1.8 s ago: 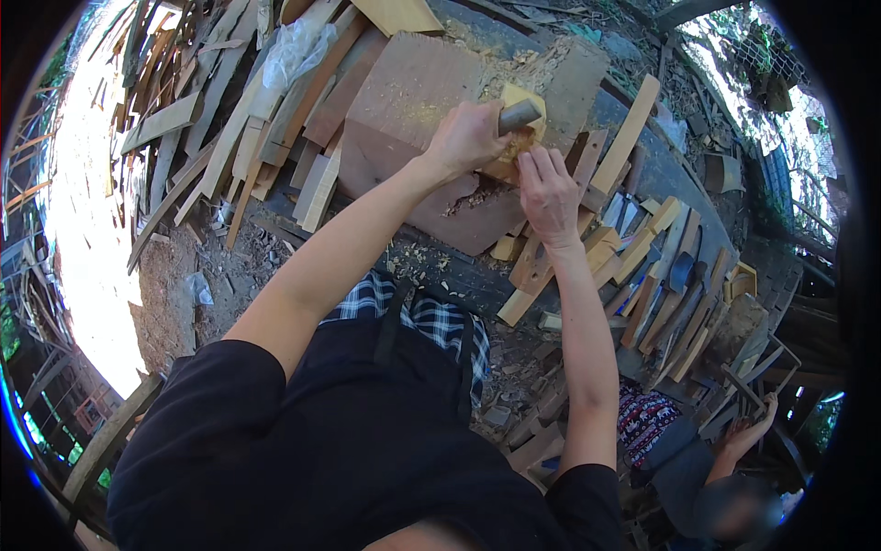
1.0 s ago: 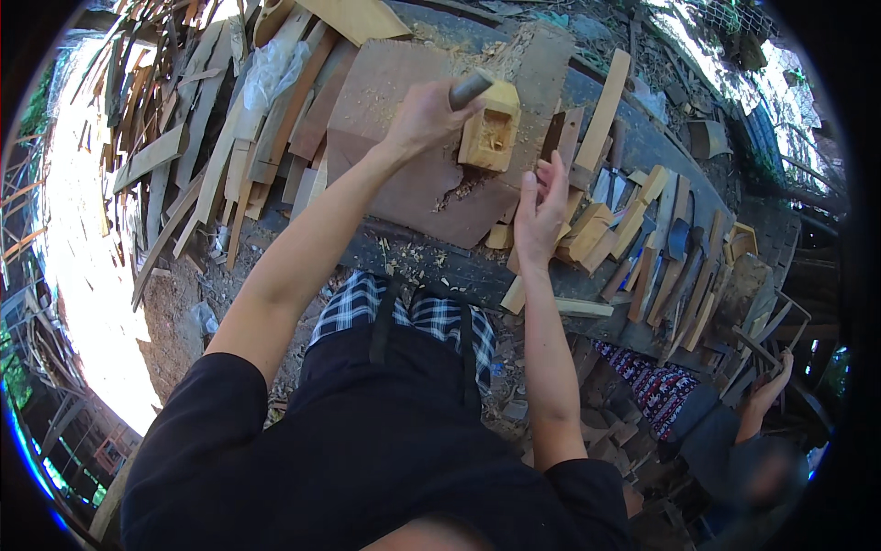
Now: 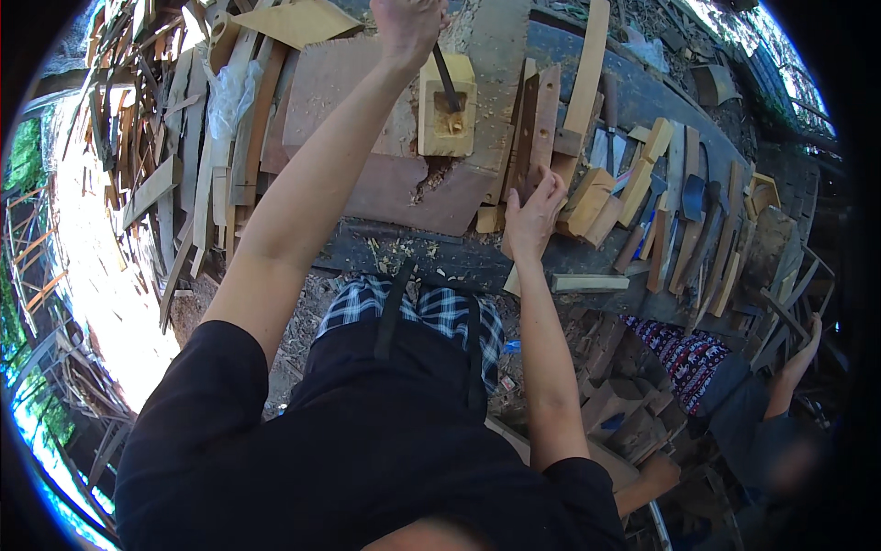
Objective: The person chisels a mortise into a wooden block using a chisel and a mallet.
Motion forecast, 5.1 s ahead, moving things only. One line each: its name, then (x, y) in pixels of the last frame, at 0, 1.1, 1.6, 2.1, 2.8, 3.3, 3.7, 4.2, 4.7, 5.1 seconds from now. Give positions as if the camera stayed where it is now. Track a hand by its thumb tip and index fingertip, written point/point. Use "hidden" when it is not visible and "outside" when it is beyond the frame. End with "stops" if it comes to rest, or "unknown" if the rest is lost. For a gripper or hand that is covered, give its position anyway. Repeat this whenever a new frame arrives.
chisel with round wooden handle: (434, 48) (450, 36) (462, 35) (461, 35) (465, 30) (464, 33) (456, 36) (450, 43) (396, 90) (406, 102)
wooden bar mallet with holes: (540, 138) (543, 156) (573, 176) (571, 181) outside outside (577, 143) (542, 143) stops
left hand: outside outside outside outside outside outside outside/(478, 6) outside/(473, 6) (434, 52)/(421, 73) (450, 115)/(415, 101)
right hand: (515, 191)/(546, 167) (534, 178)/(568, 163) (566, 189)/(588, 175) (568, 193)/(587, 178) outside outside (570, 128)/(594, 136) (457, 62)/(454, 43) (464, 52)/(463, 43) (490, 62)/(495, 45)

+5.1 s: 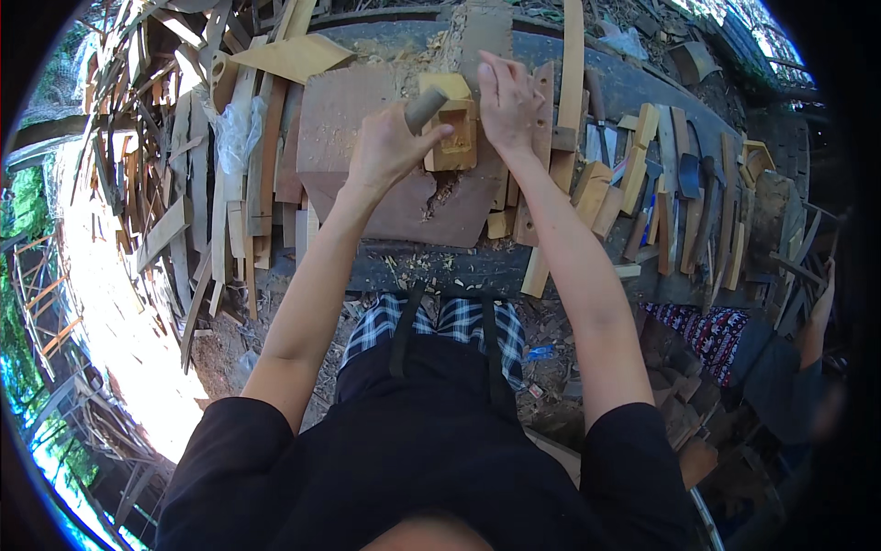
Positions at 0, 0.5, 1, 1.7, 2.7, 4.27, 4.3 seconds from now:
chisel with round wooden handle: (407, 121) (426, 136) (387, 69) (442, 90) (509, 141) (437, 67) (442, 71)
wooden bar mallet with holes: (537, 149) (537, 149) (537, 149) (537, 136) (661, 287) (593, 254) (594, 253)
left hand: (449, 128)/(415, 119) (438, 139)/(426, 126) (461, 47)/(428, 61) (487, 73)/(475, 79) (566, 169)/(553, 154) (488, 37)/(470, 61) (491, 42)/(473, 67)
right hand: (479, 75)/(481, 59) (549, 188)/(556, 173) (525, 185)/(551, 166) (515, 180)/(553, 164) (612, 312)/(659, 286) (570, 290)/(590, 279) (571, 289)/(590, 277)

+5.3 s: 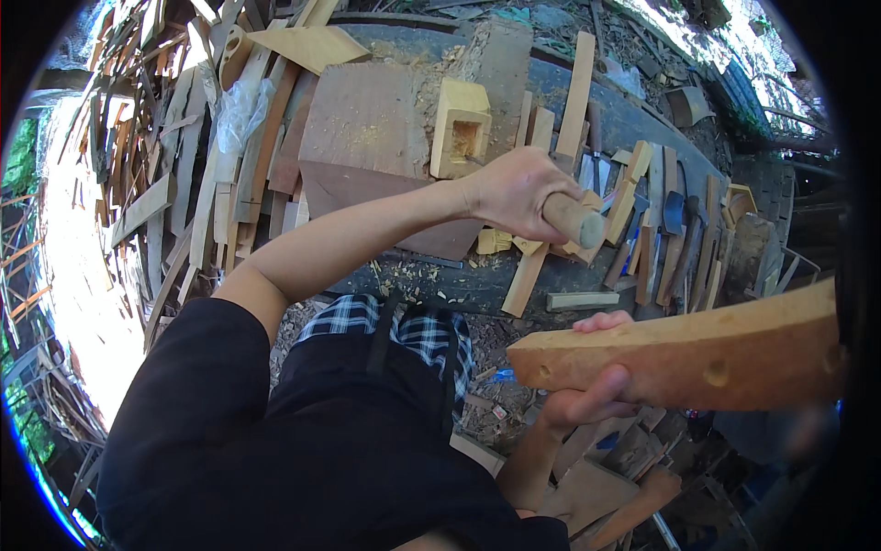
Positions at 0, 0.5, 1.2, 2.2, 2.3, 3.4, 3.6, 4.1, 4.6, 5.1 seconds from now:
chisel with round wooden handle: (537, 204) (530, 202) (482, 86) (533, 200) (532, 210) (523, 104) (512, 89) (540, 143) (525, 117) (511, 89)
wooden bar mallet with holes: (695, 364) (613, 262) (610, 264) (676, 337) (629, 256) (622, 182) (705, 234) (634, 189) (635, 283) (659, 262)
left hand: (562, 236)/(568, 208) (560, 217)/(557, 196) (533, 70)/(509, 91) (559, 233)/(559, 210) (555, 246)/(556, 222) (561, 106)/(534, 108) (559, 101)/(537, 102) (583, 163)/(575, 146) (574, 138)/(557, 129) (554, 100)/(527, 104)
right hand: (599, 346)/(627, 306) (553, 328)/(591, 308) (566, 314)/(583, 301) (564, 326)/(597, 299) (558, 323)/(611, 301) (624, 284)/(638, 250) (614, 251)/(638, 218) (602, 256)/(629, 229) (595, 324)/(609, 310) (614, 309)/(630, 284)

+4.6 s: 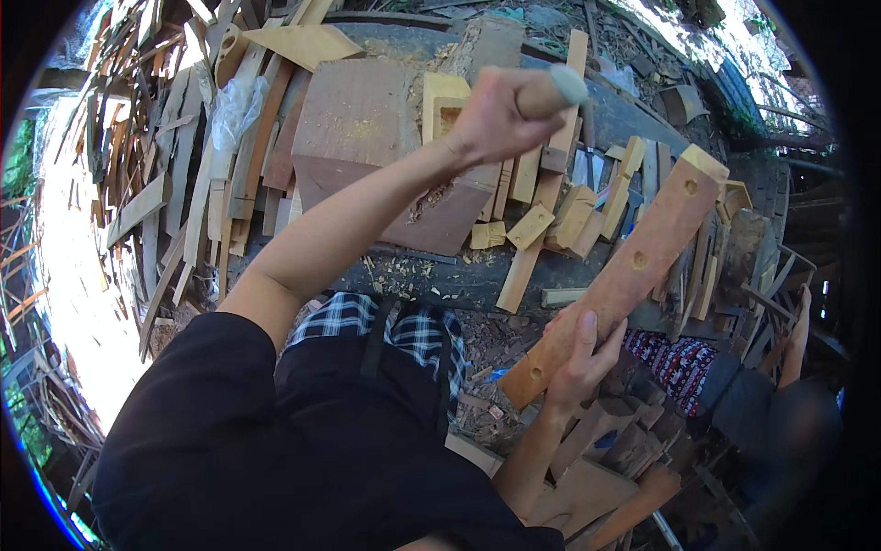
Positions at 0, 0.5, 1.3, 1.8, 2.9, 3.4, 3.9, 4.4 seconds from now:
chisel with round wooden handle: (516, 107) (502, 81) (539, 207) (484, 67) (526, 195) (501, 78) (506, 94) (507, 95)
wooden bar mallet with holes: (630, 273) (655, 249) (652, 237) (626, 263) (626, 220) (611, 261) (640, 223) (688, 172)
left hand: (565, 127)/(548, 119) (545, 90)/(519, 95) (555, 226)/(560, 209) (533, 54)/(512, 61) (541, 210)/(542, 195) (549, 81)/(531, 88) (552, 106)/(526, 105) (553, 114)/(538, 109)
right hand: (590, 315)/(605, 301) (610, 296)/(625, 272) (611, 286)/(630, 265) (582, 315)/(602, 297) (578, 280)/(599, 252) (576, 310)/(591, 296) (605, 291)/(625, 261) (632, 215)/(655, 187)

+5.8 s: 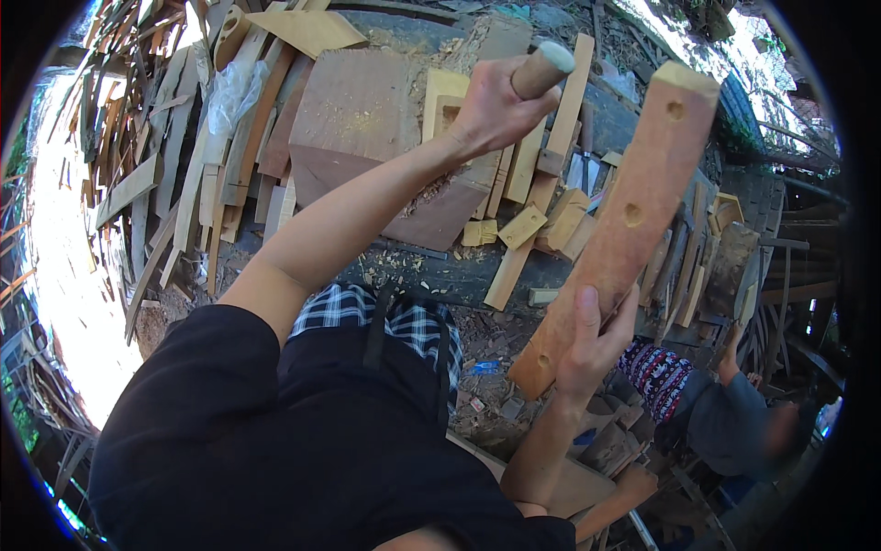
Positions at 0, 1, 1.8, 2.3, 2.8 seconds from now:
chisel with round wooden handle: (512, 94) (522, 176) (428, 94) (537, 143) (532, 141)
wooden bar mallet with holes: (628, 227) (594, 204) (623, 262) (637, 285) (632, 298)
left hand: (558, 97)/(540, 96) (560, 172)/(540, 169) (451, 41)/(446, 68) (556, 144)/(535, 129) (593, 153)/(596, 128)
right hand: (593, 290)/(615, 264) (561, 262)/(587, 238) (598, 298)/(600, 286) (618, 310)/(614, 303) (618, 313)/(610, 311)

